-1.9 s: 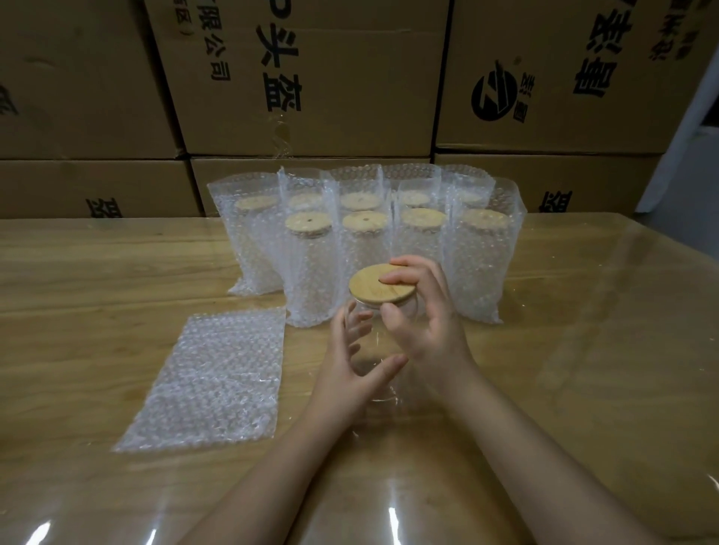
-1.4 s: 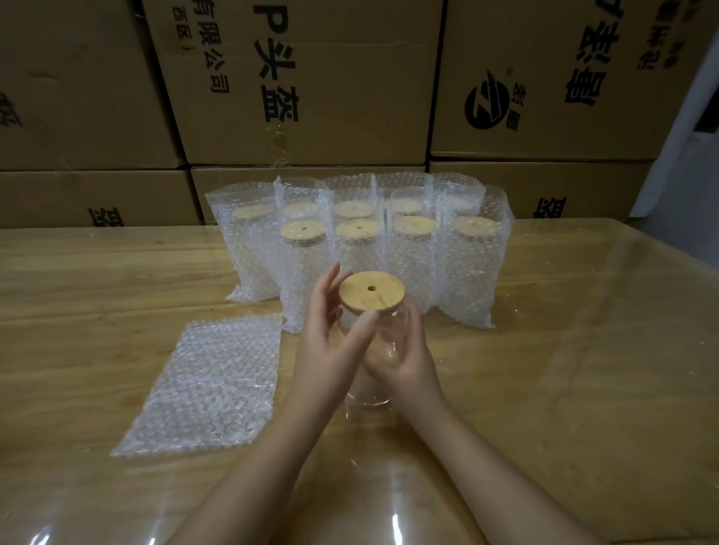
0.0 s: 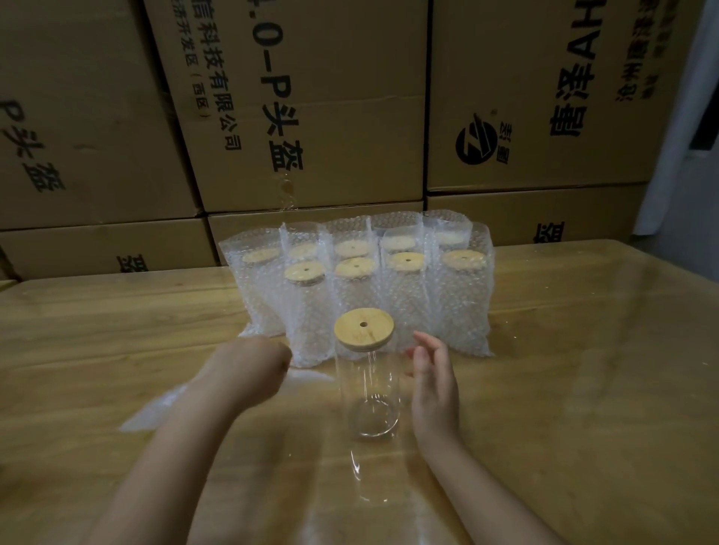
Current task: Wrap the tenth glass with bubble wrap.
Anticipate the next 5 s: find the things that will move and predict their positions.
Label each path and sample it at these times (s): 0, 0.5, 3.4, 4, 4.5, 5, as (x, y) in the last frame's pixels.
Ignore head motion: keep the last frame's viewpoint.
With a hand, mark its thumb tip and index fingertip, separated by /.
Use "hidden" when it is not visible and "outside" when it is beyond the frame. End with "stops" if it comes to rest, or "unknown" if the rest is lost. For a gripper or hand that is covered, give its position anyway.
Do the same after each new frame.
clear glass with wooden lid: (368, 374) (368, 374) (368, 374) (364, 372) (387, 299) (370, 247)
bubble wrap bag: (197, 393) (273, 307) hidden (290, 356) (301, 355) (306, 360)
left hand: (269, 359)/(274, 373) (222, 276)/(241, 290) unknown
right hand: (417, 345)/(410, 333) (335, 320)/(340, 257) unknown

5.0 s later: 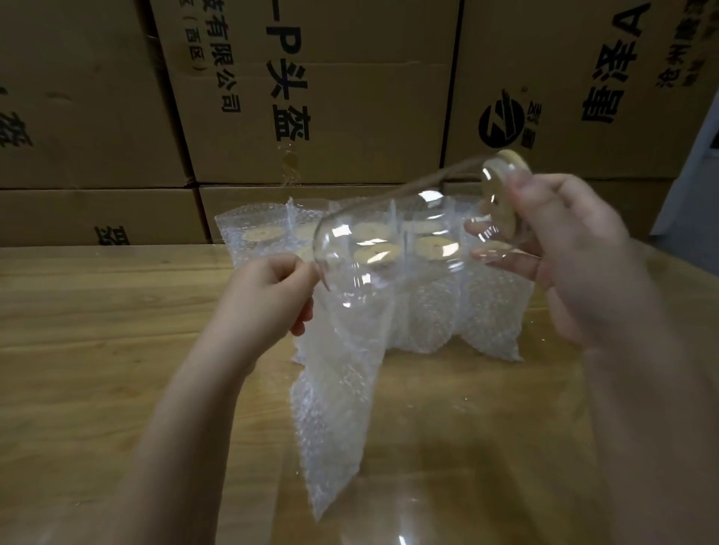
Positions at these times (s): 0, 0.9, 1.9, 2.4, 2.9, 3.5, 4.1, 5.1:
clear glass with wooden lid: (418, 230) (389, 277) (399, 294) (388, 373) (375, 377) (376, 366) (393, 366) (395, 364)
bubble wrap bag: (340, 376) (350, 340) (379, 331) (388, 392) (374, 393) (378, 371) (392, 371) (390, 365)
left hand: (319, 263)/(313, 301) (349, 247)/(365, 276) (438, 343)/(402, 204) (421, 355)/(422, 241) (377, 372)/(360, 352) (325, 310)/(305, 308) (377, 340)/(374, 332) (352, 323)/(350, 318)
right hand: (512, 163)/(498, 190) (429, 236)/(448, 228) (422, 243)/(438, 242) (371, 337)/(394, 310) (398, 295)/(391, 304) (427, 270)/(404, 276) (395, 280)/(375, 285) (437, 289)/(399, 285)

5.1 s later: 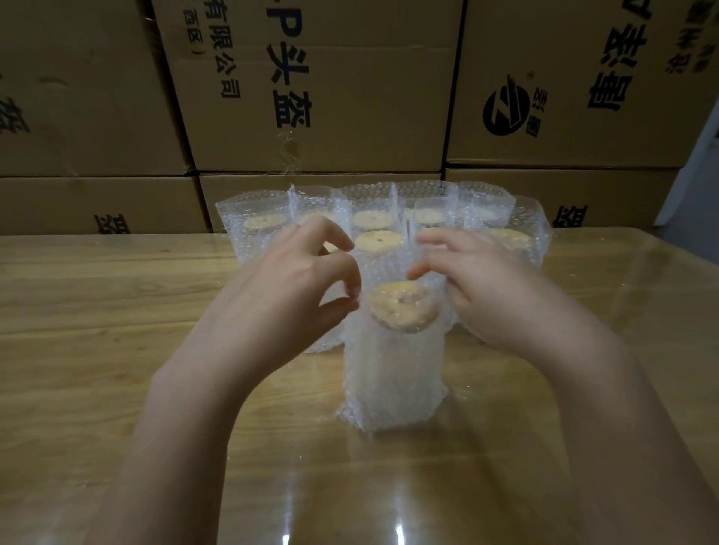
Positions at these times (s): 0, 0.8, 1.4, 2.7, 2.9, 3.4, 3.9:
clear glass with wooden lid: (397, 353) (395, 349) (391, 353) (203, 308) (242, 301) (265, 288) (263, 292)
bubble wrap bag: (394, 351) (394, 342) (392, 343) (198, 298) (238, 291) (262, 281) (259, 285)
left hand: (357, 308)/(354, 303) (329, 275)/(333, 273) (321, 331)/(321, 270) (243, 316)/(161, 289) (274, 315)/(204, 278) (294, 305)/(227, 270) (279, 332)/(230, 293)
right hand: (442, 275)/(403, 272) (450, 272)/(462, 288) (471, 249)/(466, 244) (440, 353)/(428, 355) stops

